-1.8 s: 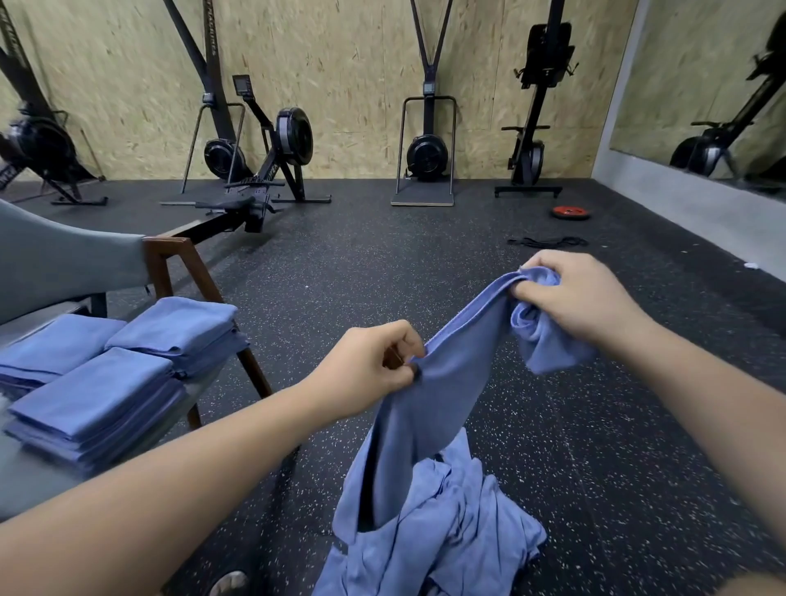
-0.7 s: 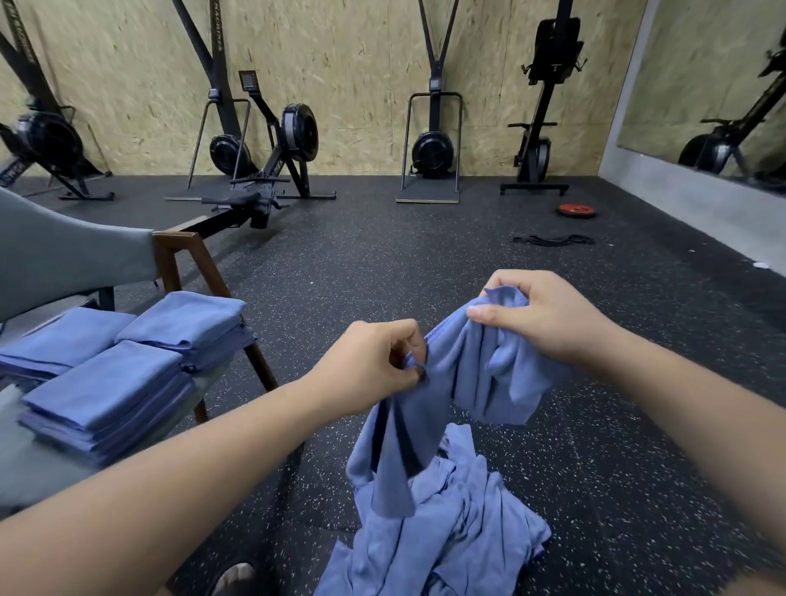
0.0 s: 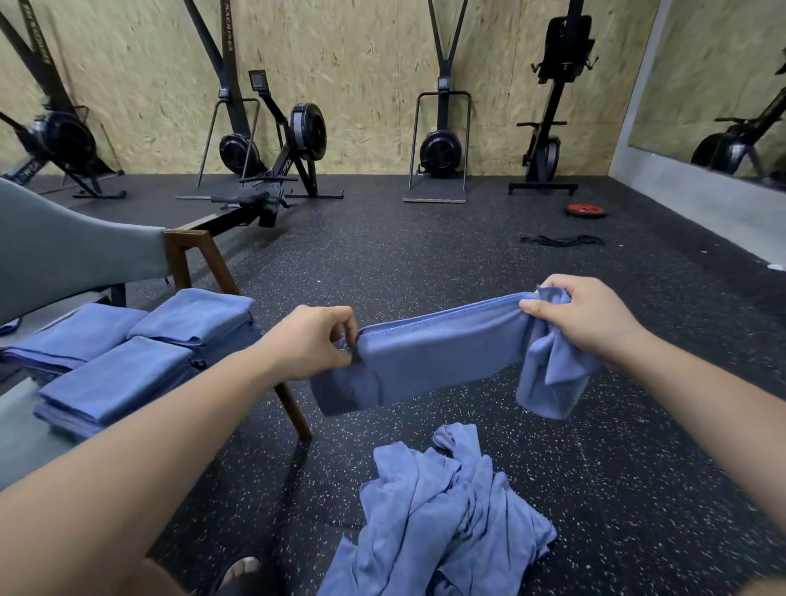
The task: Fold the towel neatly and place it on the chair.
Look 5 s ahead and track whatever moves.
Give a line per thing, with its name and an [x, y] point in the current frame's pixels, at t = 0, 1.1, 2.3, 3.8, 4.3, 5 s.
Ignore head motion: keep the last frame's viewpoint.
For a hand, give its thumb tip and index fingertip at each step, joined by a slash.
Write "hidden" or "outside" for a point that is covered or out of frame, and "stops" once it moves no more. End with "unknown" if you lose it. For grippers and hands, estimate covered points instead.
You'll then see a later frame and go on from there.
blue towel: [461, 344] [472, 370] [470, 362] [409, 457] [409, 416] [432, 407]
left hand: [342, 357]/[350, 347] [378, 396]/[382, 385] [342, 343]/[339, 344] [419, 368]/[410, 347] [412, 358]/[419, 329] [410, 342]/[414, 348]
right hand: [522, 303]/[540, 311] [534, 316]/[550, 326] [540, 325]/[556, 334] [429, 376]/[414, 359] [428, 356]/[422, 358] [444, 321]/[444, 329]

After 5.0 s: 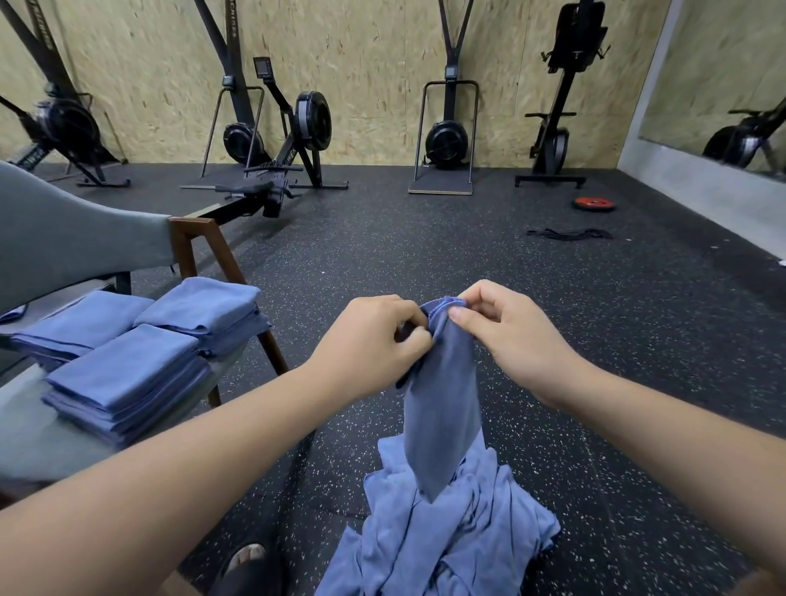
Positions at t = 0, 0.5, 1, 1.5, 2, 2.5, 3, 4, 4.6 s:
blue towel: [442, 399] [453, 397] [445, 374] [388, 425] [440, 422] [469, 347] [469, 301] [453, 377] [421, 378]
left hand: [421, 333]/[424, 339] [409, 344]/[397, 344] [394, 319]/[381, 321] [425, 350]/[429, 325] [441, 397]/[439, 356] [405, 364]/[381, 369] [355, 283]/[349, 295] [397, 296]/[374, 315] [453, 316]/[426, 322]
right hand: [455, 312]/[455, 320] [468, 303]/[464, 312] [482, 300]/[480, 309] [421, 380]/[425, 341] [435, 345]/[437, 345] [525, 257]/[527, 266] [562, 243]/[560, 255] [487, 299]/[502, 318] [446, 344]/[439, 334]

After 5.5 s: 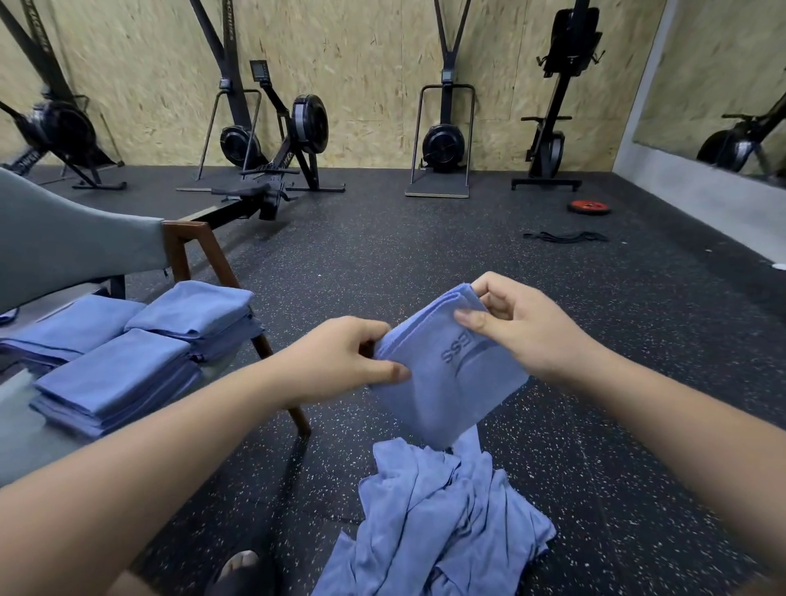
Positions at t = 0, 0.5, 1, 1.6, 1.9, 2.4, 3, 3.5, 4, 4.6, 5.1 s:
blue towel: [450, 369] [366, 372] [204, 296] [94, 293] [94, 311] [94, 327] [107, 314] stops
blue towel: hidden hidden hidden hidden hidden hidden hidden hidden [361, 575] [373, 567] [416, 416]
left hand: [406, 373]/[388, 362] [333, 331]/[306, 335] [150, 348]/[160, 327] [28, 252]/[30, 268] [71, 265]/[53, 274] [91, 287]/[69, 292] [197, 293]/[198, 295] [361, 441]/[362, 437] [378, 568]/[368, 545] [391, 516]/[371, 508] [431, 356]/[425, 356]
right hand: [458, 315]/[465, 315] [394, 347]/[387, 322] [174, 254]/[197, 249] [110, 290]/[128, 288] [107, 327]/[117, 323] [97, 329]/[103, 317] [199, 317]/[210, 314] [384, 426]/[395, 424] [406, 569]/[415, 567] [379, 540]/[393, 522] [425, 367]/[434, 360]

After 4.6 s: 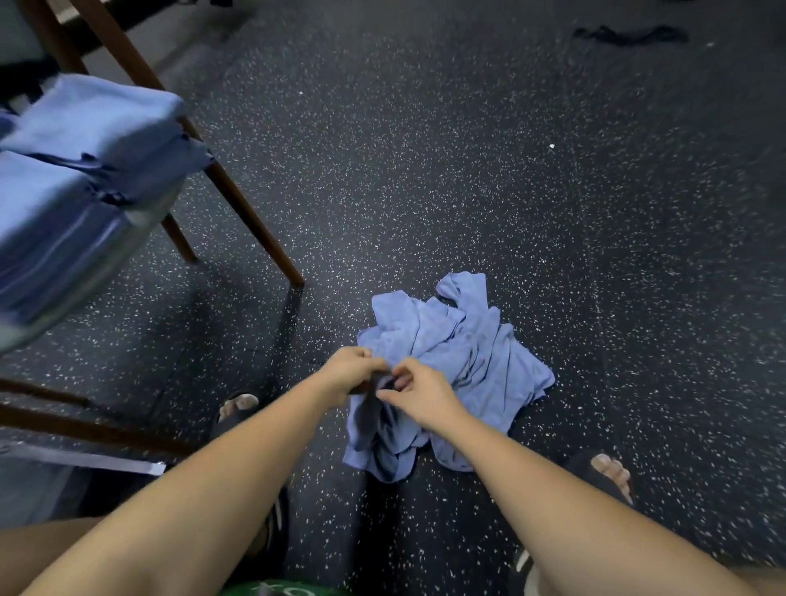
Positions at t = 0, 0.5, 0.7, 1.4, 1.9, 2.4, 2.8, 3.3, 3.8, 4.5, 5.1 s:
blue towel: [372, 418] [422, 275] [451, 207] [497, 100] [477, 144] [454, 181] [459, 180] [494, 163] [478, 165] [497, 147] [474, 111]
left hand: [390, 372]/[369, 366] [446, 197]/[438, 197] [474, 126]/[451, 116] [479, 78]/[477, 68] outside [401, 28]/[403, 35] [362, 27]/[373, 30] [367, 21]/[372, 40] outside outside outside
right hand: [377, 396]/[393, 378] [436, 212]/[449, 204] [464, 133]/[469, 130] [528, 21]/[508, 39] [516, 33]/outside [521, 44]/[547, 51] [590, 78]/[607, 90] outside/[651, 19] [580, 21]/outside outside/[584, 17] [553, 52]/[591, 64]

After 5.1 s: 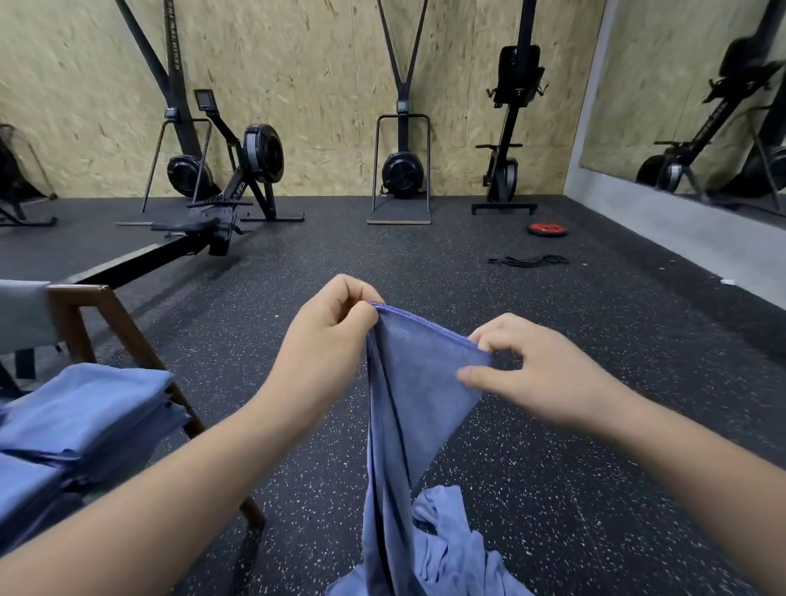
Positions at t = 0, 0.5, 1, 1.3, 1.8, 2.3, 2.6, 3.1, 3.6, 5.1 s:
blue towel: [411, 418] [442, 443] [480, 451] [496, 459] [515, 443] [477, 414] [461, 426] [453, 471] [449, 467] [465, 477]
left hand: [366, 316]/[379, 316] [418, 341]/[423, 336] [451, 380]/[437, 372] [465, 380]/[444, 380] [483, 428]/[460, 437] [407, 412]/[396, 402] [397, 399]/[391, 390] [448, 412]/[429, 385] [459, 458]/[439, 416] [434, 445]/[421, 409]
right hand: [459, 373]/[487, 380] [454, 372]/[461, 298] [470, 345]/[477, 354] [479, 337]/[480, 345] [496, 325]/[495, 330] [565, 284]/[563, 292] [516, 327]/[518, 317] [457, 407]/[465, 413] [506, 350]/[509, 359] [465, 410]/[472, 413]

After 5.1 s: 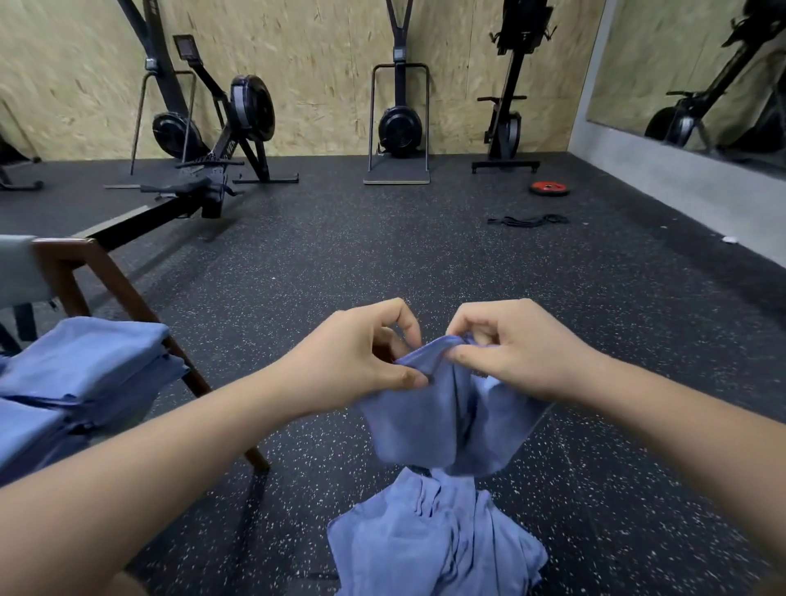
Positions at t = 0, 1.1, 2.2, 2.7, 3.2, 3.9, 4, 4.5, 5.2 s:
blue towel: [452, 412] [477, 384] [425, 443] [425, 408] [427, 405] [442, 413] [436, 414] [446, 410] [425, 386]
left hand: [422, 383]/[410, 350] [416, 378]/[398, 367] [405, 362]/[389, 358] [422, 336]/[422, 332] [410, 337]/[430, 310] [445, 349]/[419, 347] [433, 361]/[407, 365] [417, 347]/[389, 359] [391, 323]/[393, 290]
right hand: [454, 351]/[461, 354] [490, 321]/[493, 323] [450, 350]/[444, 338] [440, 347]/[421, 319] [434, 333]/[444, 338] [441, 323]/[454, 338] [443, 323]/[457, 338] [442, 326]/[457, 341] [474, 321]/[491, 330]

